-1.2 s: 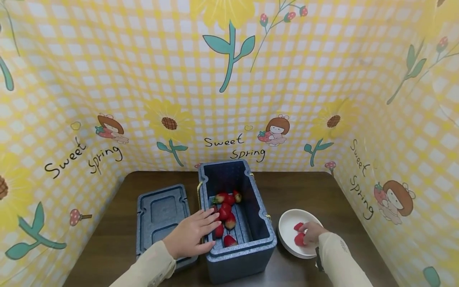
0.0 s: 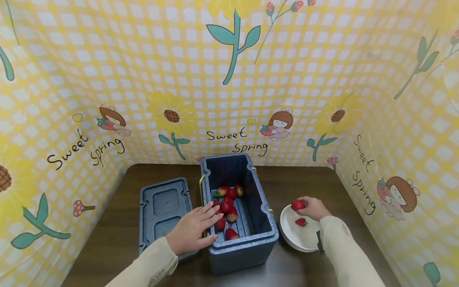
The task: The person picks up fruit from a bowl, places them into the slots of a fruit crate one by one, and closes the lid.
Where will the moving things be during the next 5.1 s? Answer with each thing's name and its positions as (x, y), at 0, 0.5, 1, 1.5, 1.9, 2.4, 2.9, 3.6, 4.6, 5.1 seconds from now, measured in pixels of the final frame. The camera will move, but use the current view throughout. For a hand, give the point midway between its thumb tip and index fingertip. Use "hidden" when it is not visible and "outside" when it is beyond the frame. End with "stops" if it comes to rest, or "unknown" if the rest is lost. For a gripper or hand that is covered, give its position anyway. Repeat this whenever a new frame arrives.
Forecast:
large red strawberry: (298, 206) (297, 189) (293, 174) (283, 162) (262, 158) (242, 160) (225, 164) (225, 177) (215, 194) (215, 194)
right hand: (289, 207) (287, 191) (283, 176) (274, 164) (253, 160) (233, 161) (218, 165) (217, 177) (220, 175) (272, 171)

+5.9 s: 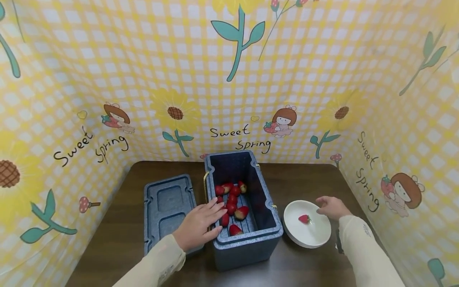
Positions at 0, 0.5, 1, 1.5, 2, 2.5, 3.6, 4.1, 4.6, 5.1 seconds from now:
small red strawberry: (304, 218) (304, 218) (304, 220) (300, 223) (300, 218) (301, 201) (270, 164) (241, 160) (228, 174) hidden
right hand: (308, 206) (301, 215) (295, 220) (292, 224) (292, 221) (293, 204) (264, 168) (235, 164) (223, 176) (218, 182)

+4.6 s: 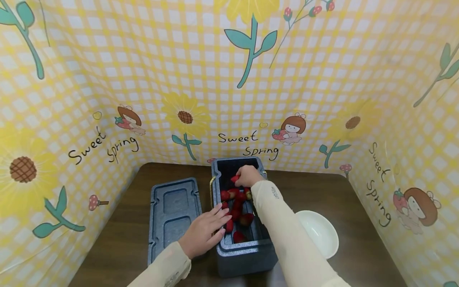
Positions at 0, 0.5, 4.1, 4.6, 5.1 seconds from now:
blue-gray foam crate lid: (176, 220) (176, 220) (185, 167) (213, 214) (231, 182)
left hand: (221, 222) (221, 221) (124, 178) (151, 189) (177, 163)
right hand: (230, 181) (225, 187) (244, 169) (279, 195) (286, 215)

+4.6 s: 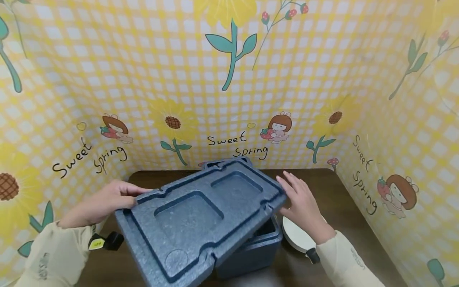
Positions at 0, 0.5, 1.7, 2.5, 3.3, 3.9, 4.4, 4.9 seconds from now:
blue-gray foam crate lid: (203, 215) (219, 182) (239, 192) (238, 194) stops
left hand: (139, 195) (163, 166) (204, 196) (238, 209) (240, 217) (232, 227) (232, 227) (215, 175)
right hand: (269, 192) (276, 211) (267, 210) (249, 204) (243, 213) (245, 212) (244, 213) (238, 177)

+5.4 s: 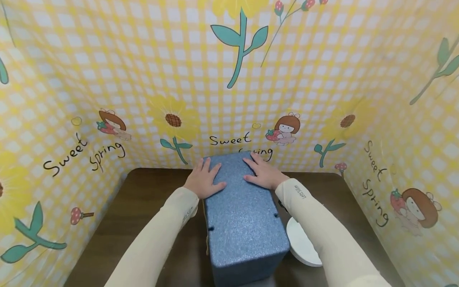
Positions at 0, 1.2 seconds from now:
left hand: (216, 172) (218, 181)

